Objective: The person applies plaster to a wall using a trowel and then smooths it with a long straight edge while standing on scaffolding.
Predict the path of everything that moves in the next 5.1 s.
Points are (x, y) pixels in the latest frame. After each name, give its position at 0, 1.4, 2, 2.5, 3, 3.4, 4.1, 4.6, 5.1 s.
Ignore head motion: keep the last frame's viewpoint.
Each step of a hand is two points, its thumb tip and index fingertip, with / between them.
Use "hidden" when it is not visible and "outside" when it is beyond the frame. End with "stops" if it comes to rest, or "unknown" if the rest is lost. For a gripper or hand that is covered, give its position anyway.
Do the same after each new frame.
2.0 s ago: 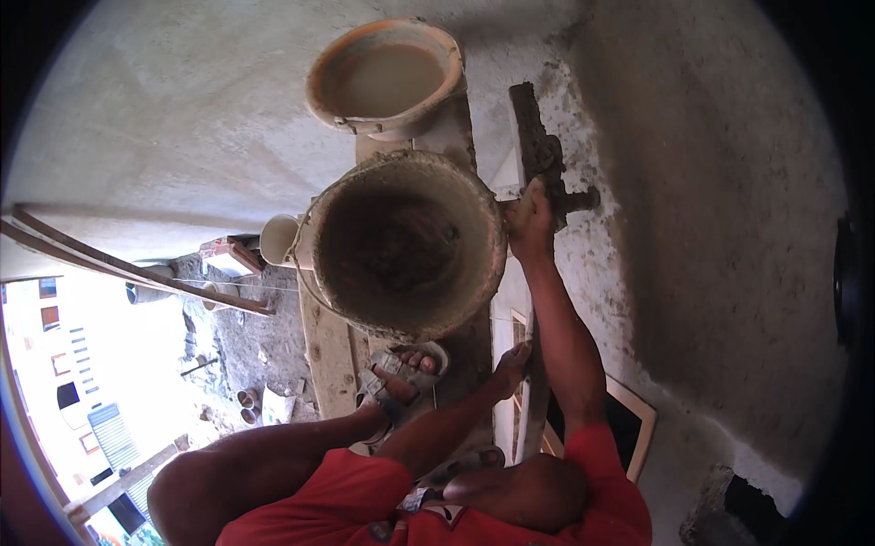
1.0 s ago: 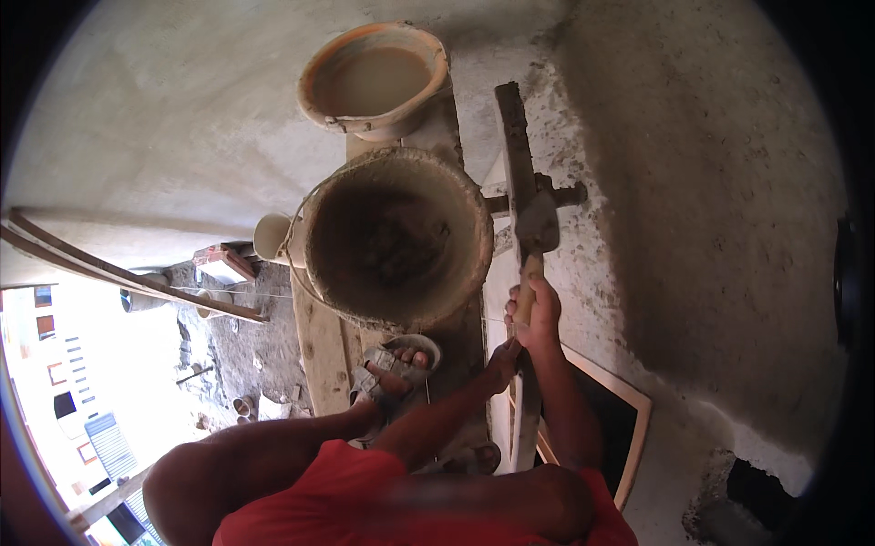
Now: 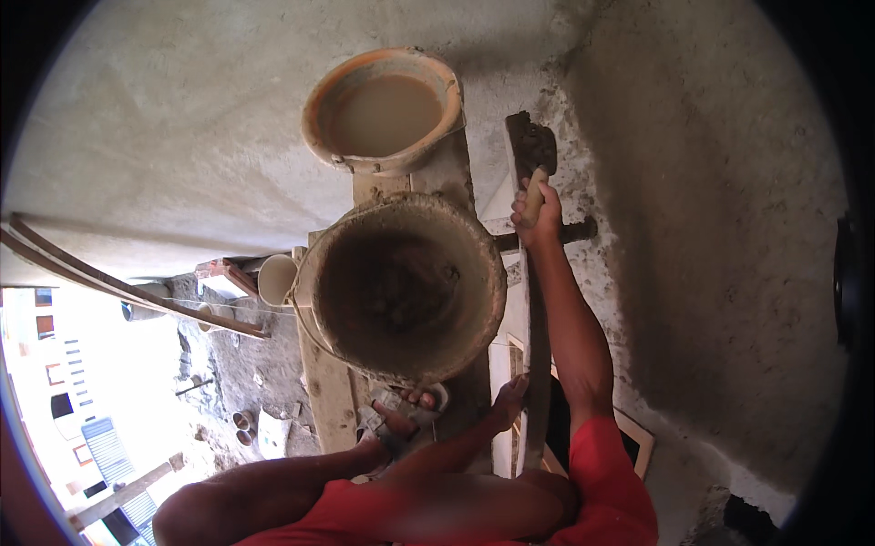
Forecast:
wooden-handled trowel: (539, 169) (529, 161) (562, 144) (487, 304) (459, 249) (385, 145) stops
long straight edge: (539, 382) (540, 388) (543, 381) (533, 405) (534, 389) (534, 390) (521, 395) (521, 395) (576, 391)
left hand: (524, 375)/(536, 377) (526, 377)/(536, 380) (528, 378)/(539, 380) (526, 369)/(536, 372) (526, 371)/(536, 374) (525, 372)/(536, 374) (523, 363)/(519, 368) (526, 361)/(523, 364) (592, 330)/(578, 339)
right hand: (542, 184)/(527, 182) (529, 159)/(519, 163) (566, 189)/(545, 176) (522, 385)/(525, 330) (509, 340)/(504, 279) (452, 160)/(464, 124) (482, 534)/(479, 533) outside/(498, 541) outside/(554, 542)

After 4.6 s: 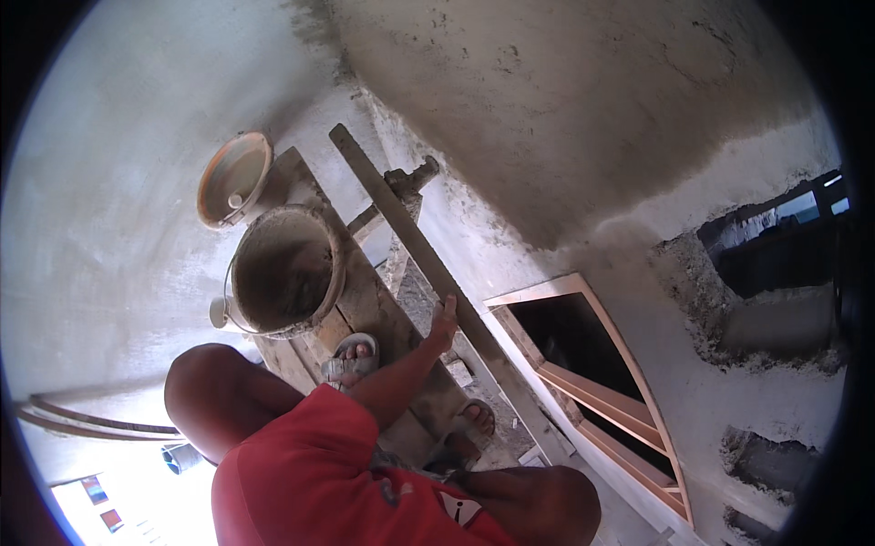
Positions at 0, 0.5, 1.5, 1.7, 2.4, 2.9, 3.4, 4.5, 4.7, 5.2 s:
long straight edge: (472, 325) (511, 292) (536, 283) (542, 279) (555, 286) (569, 287) (547, 280) (561, 271) (584, 267) (553, 286)
left hand: (452, 294)/(459, 300) (477, 233)/(480, 249) (479, 211)/(484, 225) (485, 202)/(491, 213) (494, 199)/(491, 214) (525, 211)/(520, 228) (491, 202)/(492, 215) (494, 186)/(498, 201) (522, 171)/(523, 187) (497, 209)/(499, 226)
right hand: (567, 483)/(561, 478) (620, 461)/(615, 448) (641, 429)/(638, 418) (653, 435)/(651, 423) (657, 438)/(653, 426) (676, 463)/(673, 452) (658, 437)/(652, 427) (676, 449)/(674, 435) (692, 466)/(690, 452) (664, 449)/(661, 436)

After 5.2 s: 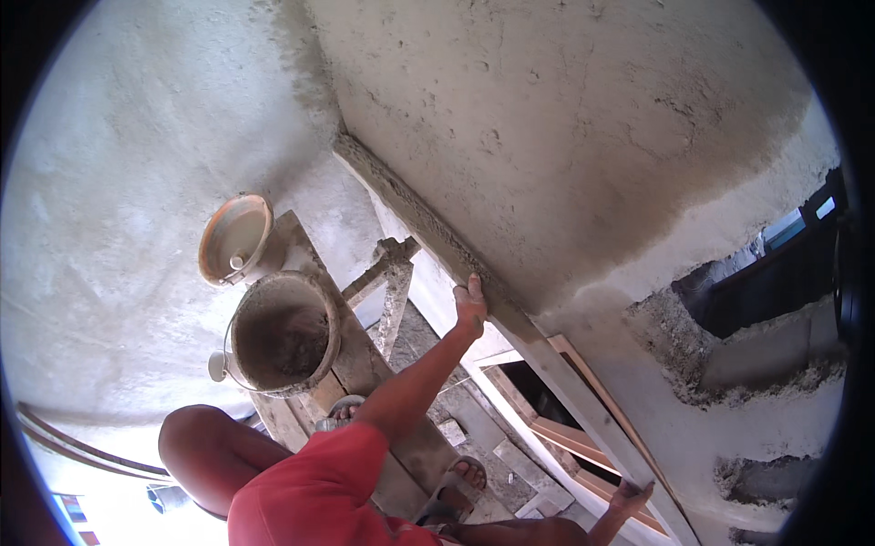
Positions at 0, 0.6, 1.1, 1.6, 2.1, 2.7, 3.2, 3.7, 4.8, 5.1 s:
long straight edge: (530, 344) (534, 334) (565, 307) (564, 304) (590, 310) (636, 324) (641, 372) (598, 460) (525, 447) (485, 401)
left hand: (474, 274)/(476, 289) (471, 263)/(475, 276) (494, 212)/(496, 222) (496, 213)/(494, 223) (525, 206)/(513, 217) (608, 244)/(587, 248) (639, 329)/(611, 315) (490, 351)/(496, 313) (439, 352)/(452, 348) (437, 368)/(438, 355)
right hand: (654, 484)/(651, 472) (645, 474)/(653, 470) (691, 489)/(685, 476) (686, 488)/(680, 478) (696, 495)/(691, 483) (716, 512)/(711, 502) (709, 527)/(707, 516) (662, 537)/(662, 525) (601, 525)/(597, 515) (575, 507)/(591, 507)

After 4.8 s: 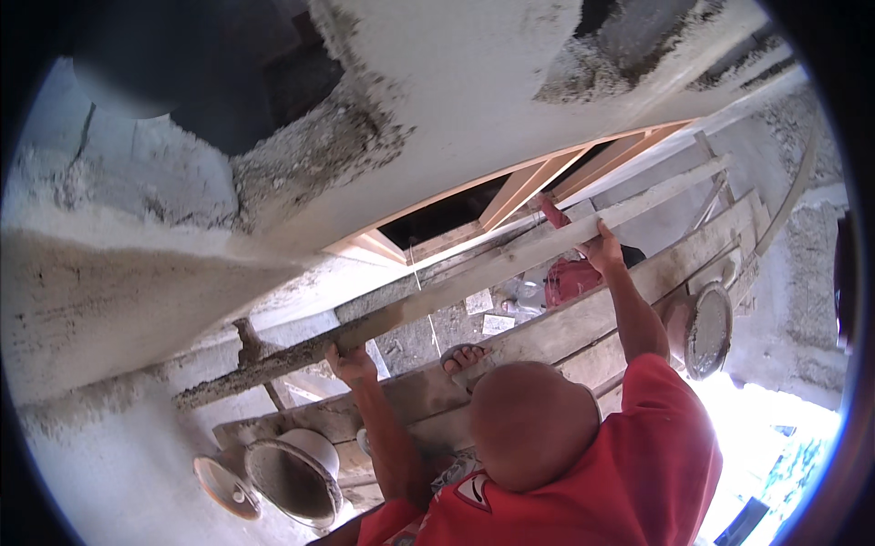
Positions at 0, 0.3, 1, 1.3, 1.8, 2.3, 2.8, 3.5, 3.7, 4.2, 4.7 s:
wooden-handled trowel: (238, 495) (238, 495) (238, 495) (238, 495) (231, 492) (196, 473) (420, 297) (342, 343) (331, 354) (293, 386) (266, 418)
long straight edge: (458, 287) (401, 306) (367, 324) (368, 322) (366, 306) (381, 310) (390, 315) (364, 324) (369, 322) (372, 318) (381, 317)
left hand: (329, 348)/(332, 332) (356, 342)/(345, 337) (353, 333)/(351, 329) (352, 326)/(347, 319) (362, 313)/(357, 310) (362, 320)/(361, 318) (349, 338)/(349, 324) (351, 340)/(351, 317) (355, 341)/(359, 319) (349, 337)/(347, 312) (342, 340)/(340, 310)
right hand: (602, 218)/(588, 216) (564, 242)/(575, 222) (419, 281)/(427, 278) (266, 473)/(260, 480) (240, 495)/(234, 491) (199, 445)/(204, 438) (455, 316)/(448, 305) (370, 353)/(368, 347) (355, 360)/(353, 354) (324, 387)/(308, 376) (308, 420)/(283, 414)

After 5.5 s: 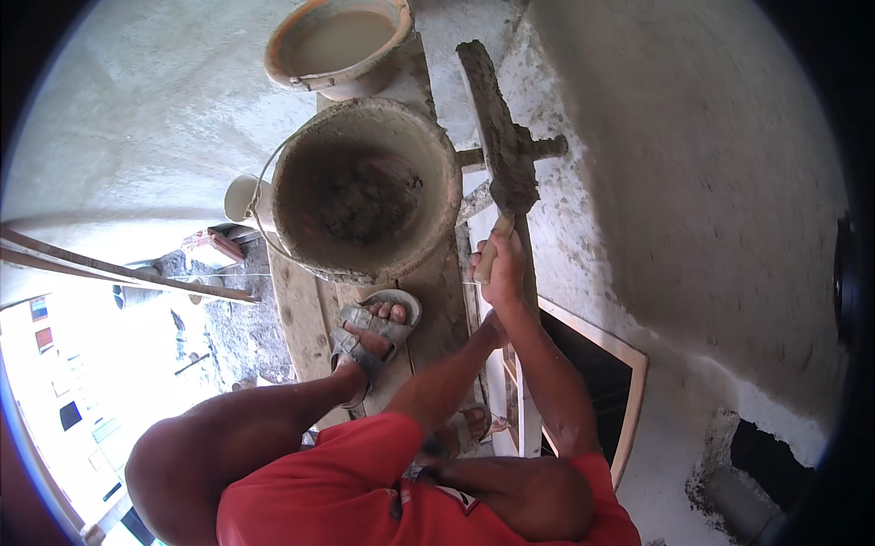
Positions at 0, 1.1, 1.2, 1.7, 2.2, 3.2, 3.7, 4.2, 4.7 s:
wooden-handled trowel: (506, 217) (492, 224) (532, 252) (500, 205) (509, 174) (524, 233) (502, 141) (497, 113) (460, 174)
right hand: (496, 237)/(495, 235) (482, 301)/(496, 264) (509, 300)/(511, 284) (494, 222)/(491, 223) (501, 191)/(498, 187) (509, 275)/(509, 256) (503, 141)/(492, 152) (491, 127)/(487, 128) (479, 235)/(479, 183)

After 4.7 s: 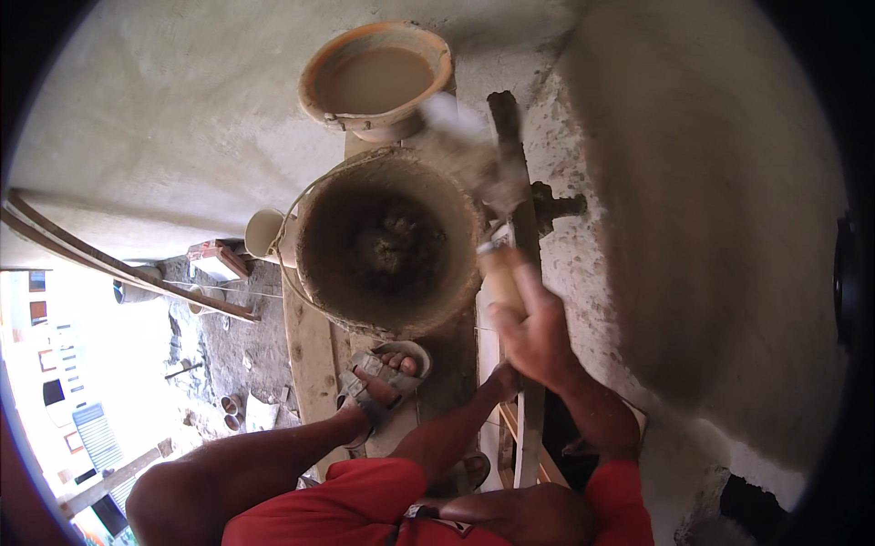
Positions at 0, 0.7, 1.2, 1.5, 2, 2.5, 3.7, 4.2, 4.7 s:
wooden-handled trowel: (487, 235) (509, 181) (504, 117) (538, 140) (511, 254) (412, 93) stops
long straight edge: (532, 389) (530, 383) (539, 355) (540, 350) (536, 363) (531, 368) (520, 392) (563, 387) (586, 381)
left hand: (517, 345)/(537, 353) (516, 346)/(537, 352) (521, 348)/(542, 358) (521, 348)/(544, 358) (524, 342)/(544, 350) (518, 344)/(540, 353) (508, 331)/(529, 342) (579, 323)/(565, 320) (592, 292)/(574, 292)
right hand: (504, 303)/(509, 251) (508, 184)/(500, 191) (498, 119)/(492, 123) (539, 164)/(530, 164) (524, 308)/(530, 251) (456, 153)/(453, 153) (522, 535)/(521, 529) outside/(545, 538) (571, 545)/(573, 533)

